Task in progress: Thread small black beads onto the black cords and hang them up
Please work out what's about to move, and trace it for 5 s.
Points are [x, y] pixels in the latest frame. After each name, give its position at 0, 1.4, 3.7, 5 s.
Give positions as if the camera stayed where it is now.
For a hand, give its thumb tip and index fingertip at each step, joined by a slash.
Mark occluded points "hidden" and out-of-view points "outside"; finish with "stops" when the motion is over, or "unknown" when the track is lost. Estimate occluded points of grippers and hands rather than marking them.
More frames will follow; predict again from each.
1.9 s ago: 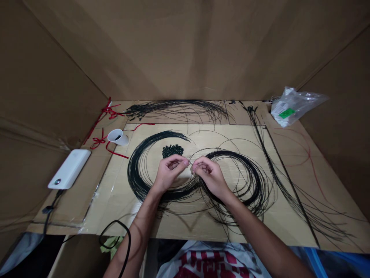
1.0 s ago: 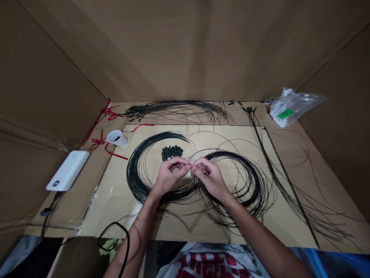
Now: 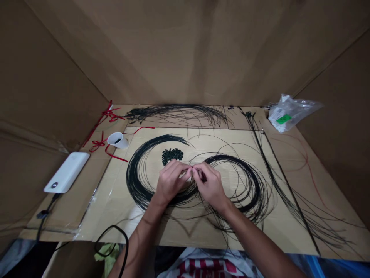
bunch of black cords with beads: [193, 170] [184, 175] [178, 107] hidden
left hand: [190, 171]/[193, 171] [171, 161]/[172, 160] [133, 111]/[131, 112] [150, 138]/[149, 137]
right hand: [195, 171]/[193, 174] [186, 179]/[185, 186] [226, 109]/[229, 99] [217, 123]/[214, 124]

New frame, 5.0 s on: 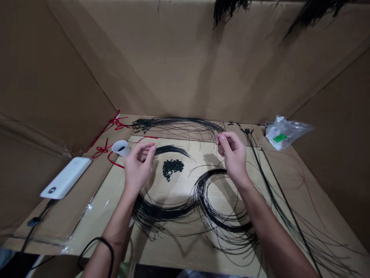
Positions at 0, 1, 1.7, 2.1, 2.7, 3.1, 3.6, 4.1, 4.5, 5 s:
bunch of thin black cords: hidden [199, 166] [193, 170] [193, 170] [195, 171] [192, 173] [191, 176] [195, 171] [197, 169] [197, 169]
pinch of small black beads: [168, 178] [168, 178] [168, 178] [168, 178] [168, 178] [168, 177] [170, 170] [185, 163] [188, 165] [190, 166]
left hand: [156, 148]/[155, 147] [196, 172]/[191, 167] [192, 170]/[190, 171] [191, 170]/[189, 171] [166, 170]/[166, 173] [167, 179]/[166, 178] [167, 171]/[170, 171] [186, 164]/[184, 160] [190, 167]/[188, 162] [191, 168]/[187, 164]
right hand: [219, 138]/[217, 139] [201, 163]/[199, 168] [195, 171]/[191, 175] [194, 172]/[191, 176] [196, 172]/[196, 178] [194, 176]/[193, 180] [193, 176]/[192, 181] [196, 173]/[196, 179] [199, 171]/[199, 177] [200, 171]/[199, 177]

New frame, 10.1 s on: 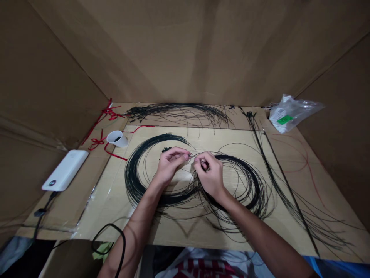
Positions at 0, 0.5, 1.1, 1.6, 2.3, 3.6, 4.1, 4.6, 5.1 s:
bunch of thin black cords: [194, 157] [194, 158] [193, 159] [193, 159] [193, 160] [187, 167] [190, 160] stops
left hand: [189, 156]/[187, 153] [190, 157]/[187, 153] [189, 157]/[186, 153] [189, 156]/[186, 153] [190, 159]/[188, 151] [174, 149]/[168, 142] [186, 155]/[181, 149] [180, 160]/[183, 161] [180, 157]/[182, 157]
right hand: [198, 160]/[197, 166] [196, 160]/[196, 167] [196, 161]/[195, 168] [195, 162]/[194, 168] [195, 161]/[194, 167] [191, 169]/[193, 172] [191, 162]/[192, 165] stops

